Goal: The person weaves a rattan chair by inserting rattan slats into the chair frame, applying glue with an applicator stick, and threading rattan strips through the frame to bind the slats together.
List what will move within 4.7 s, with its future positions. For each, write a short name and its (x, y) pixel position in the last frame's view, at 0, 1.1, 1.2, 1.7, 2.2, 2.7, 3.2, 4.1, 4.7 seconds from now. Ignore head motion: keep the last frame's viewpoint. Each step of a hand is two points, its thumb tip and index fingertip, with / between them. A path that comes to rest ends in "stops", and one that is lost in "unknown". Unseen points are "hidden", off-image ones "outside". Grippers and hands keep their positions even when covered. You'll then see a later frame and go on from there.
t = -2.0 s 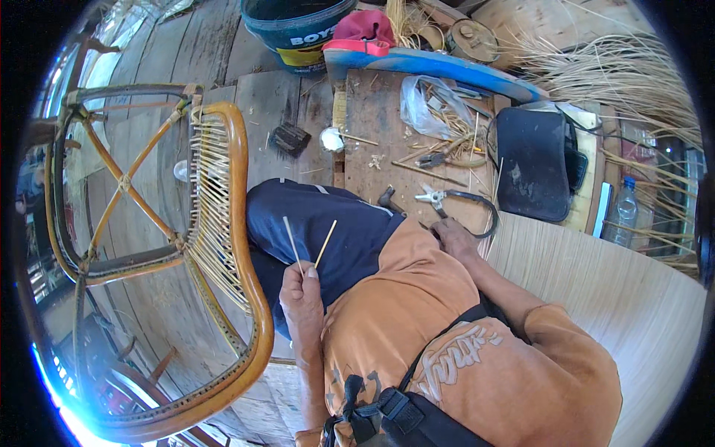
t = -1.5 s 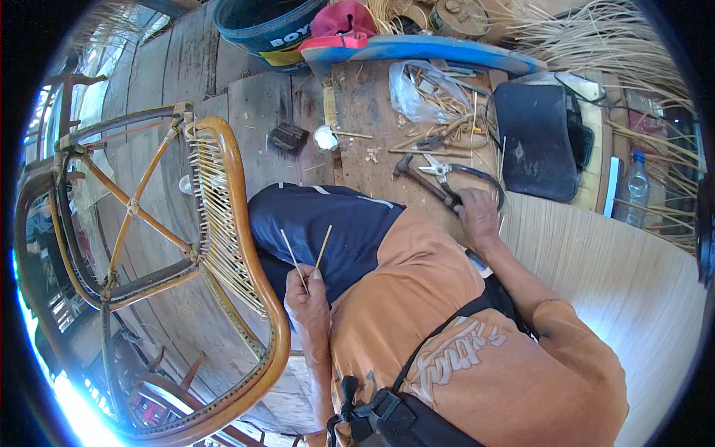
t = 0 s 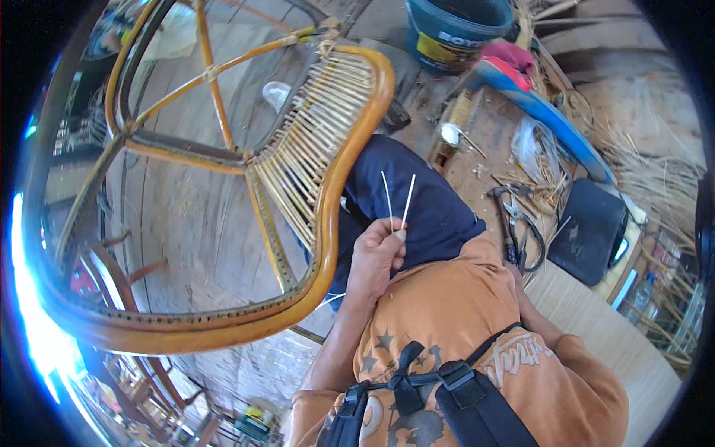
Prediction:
thin rattan strips: (399, 227) (384, 211) (380, 211) (368, 250) (376, 277) (352, 305) (384, 302) (368, 275) (374, 252)
small knife: hidden hidden (506, 222) (426, 254) (392, 264) (402, 265) (412, 267) hidden hidden
left hand: (404, 231)/(402, 225) (393, 217)/(395, 221) (385, 215)/(387, 221) (374, 247)/(375, 249) (383, 277)/(381, 277) (353, 308)/(353, 309) (384, 305)/(382, 306) (377, 277)/(379, 272) (382, 260)/(381, 250)
right hand: (494, 272)/(498, 266) (522, 222)/(521, 212) (507, 197)/(498, 194) (388, 243)/(379, 231) (391, 270)/(389, 263) (440, 223)/(433, 207) (404, 271)/(400, 263) (385, 252)/(372, 243) (379, 225)/(374, 226)

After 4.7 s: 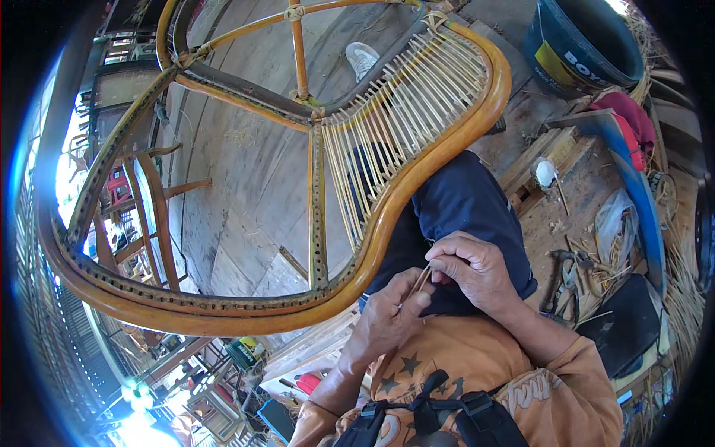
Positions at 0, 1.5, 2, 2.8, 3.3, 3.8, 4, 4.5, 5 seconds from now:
rattan chair frame: (314, 140) (314, 140) (311, 160) (333, 167) (334, 159) (351, 175) stops
thin rattan strips: (418, 285) hidden (170, 329) (243, 336) (340, 239) (378, 250) (356, 217) (394, 180) (398, 176)
left hand: (423, 293)/(426, 280) (131, 328)/(118, 314) (94, 250)/(88, 245) (249, 341)/(252, 337) (341, 254)/(351, 257) (379, 248)/(390, 259) (356, 242)/(370, 254) (387, 246)/(387, 241) (381, 248)/(381, 248)
right hand: (435, 263)/(430, 261) (541, 106)/(542, 96) (495, 66)/(487, 62) (487, 43)/(501, 3) (465, 102)/(459, 61) (389, 247)/(370, 239) (360, 176)/(352, 170) (345, 126)/(347, 121) (355, 122)/(356, 120)

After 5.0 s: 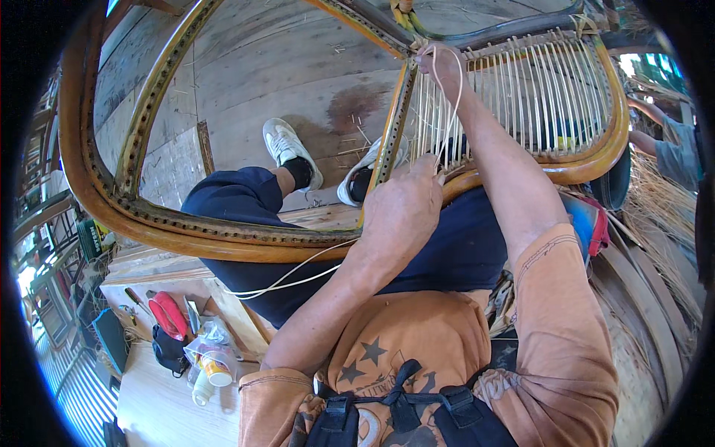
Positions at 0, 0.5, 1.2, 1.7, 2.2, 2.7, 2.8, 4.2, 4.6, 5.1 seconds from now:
thin rattan strips: (449, 129) (430, 140) (392, 181) (404, 205) (385, 205) (405, 195) (404, 192) (405, 186) (381, 173) (519, 125)
left hand: (434, 180)/(426, 180) (418, 187)/(412, 186) (385, 217)/(383, 204) (396, 225)/(392, 217) (396, 72)/(397, 84) (403, 77)/(401, 83) (407, 78)/(405, 83) (405, 86)/(390, 80) (400, 81)/(390, 87) (526, 125)/(508, 143)
right hand: (418, 57)/(418, 56) (422, 62)/(415, 57) (437, 61)/(438, 76) (400, 129)/(399, 143) (388, 146)/(385, 155) (407, 195)/(399, 210) (401, 199)/(395, 214) (401, 198)/(394, 218) (395, 182)/(380, 202) (562, 116)/(544, 88)

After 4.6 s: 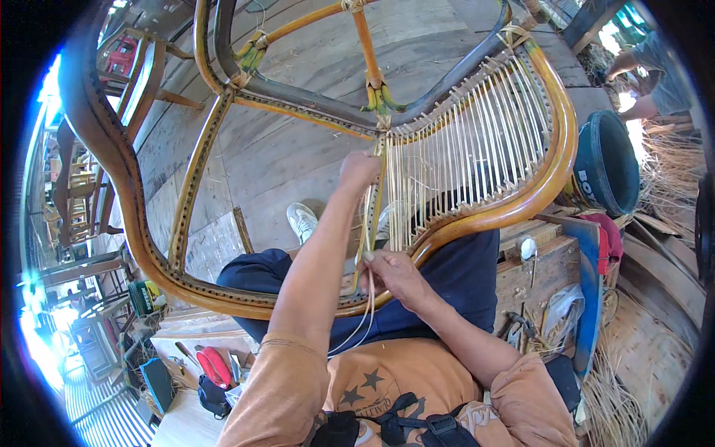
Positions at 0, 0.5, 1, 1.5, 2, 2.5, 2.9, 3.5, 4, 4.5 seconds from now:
thin rattan strips: (369, 246) (417, 194) (469, 160) (458, 191) (432, 212) (436, 240) (442, 236) (430, 259) (410, 245) (418, 245)
left hand: (378, 161)/(372, 167) (420, 193)/(413, 212) (467, 169)/(473, 175) (448, 192)/(462, 206) (423, 223)/(435, 229) (428, 240)/(436, 239) (440, 246)/(446, 238) (427, 263)/(432, 266) (409, 251)/(412, 253) (412, 249)/(416, 248)
right hand: (370, 253)/(363, 270) (457, 168)/(444, 146) (501, 129)/(494, 111) (502, 155)/(500, 139) (484, 195)/(482, 192) (463, 207)/(462, 198) (453, 227)/(456, 220) (443, 251)/(442, 248) (483, 87)/(482, 94) (482, 103)/(486, 112)

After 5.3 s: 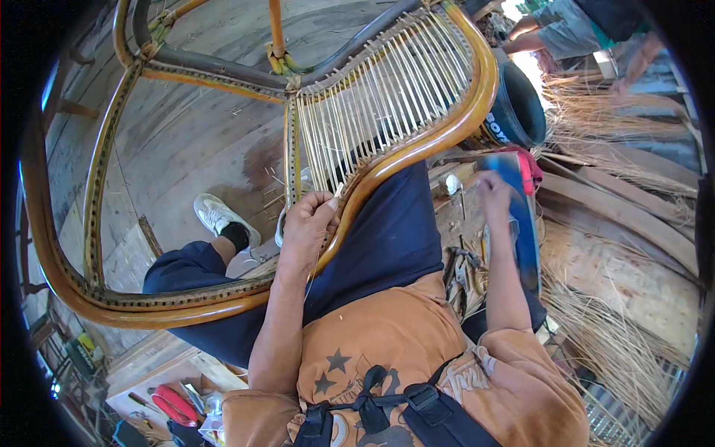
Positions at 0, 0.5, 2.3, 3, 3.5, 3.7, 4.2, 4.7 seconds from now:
thin rattan strips: (334, 199) (344, 222) (358, 198) (357, 196) (280, 168) (260, 106) (204, 133) (203, 135)
glue applicator stick: (463, 205) (459, 197) (378, 196) (380, 189) (458, 196) stops
left hand: (333, 201)/(337, 204) (345, 227)/(345, 228) (356, 201)/(356, 206) (354, 201)/(354, 205) (282, 181)/(282, 181) (251, 113)/(250, 112) (272, 102)/(268, 106) (275, 108)/(271, 112)
right hand: (480, 179)/(479, 177) (464, 199)/(464, 197) (403, 201)/(399, 193) (398, 200)/(397, 192) (459, 203)/(459, 196) (467, 201)/(467, 195) (461, 207)/(459, 201) (466, 208)/(464, 203)

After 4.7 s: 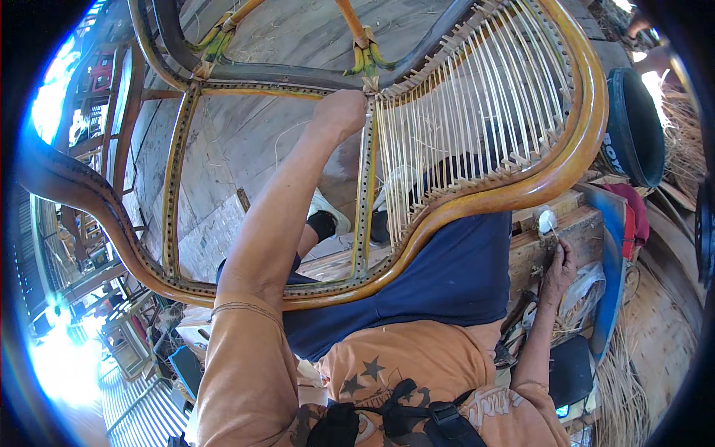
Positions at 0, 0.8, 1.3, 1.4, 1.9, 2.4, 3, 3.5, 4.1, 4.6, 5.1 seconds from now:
thin rattan strips: (281, 139) (279, 134) (279, 133) (279, 134) (278, 132) (279, 131) (280, 132) (281, 129) (287, 125) (268, 272) (270, 268)
left hand: (357, 110)/(354, 112) (356, 108)/(353, 110) (356, 108)/(354, 109) (355, 109)/(353, 109) (355, 107)/(353, 108) (358, 109)/(351, 111) (360, 111)/(354, 113) (359, 106)/(355, 107) (366, 105)/(360, 107) (370, 96)/(364, 95) (368, 97)/(362, 96)

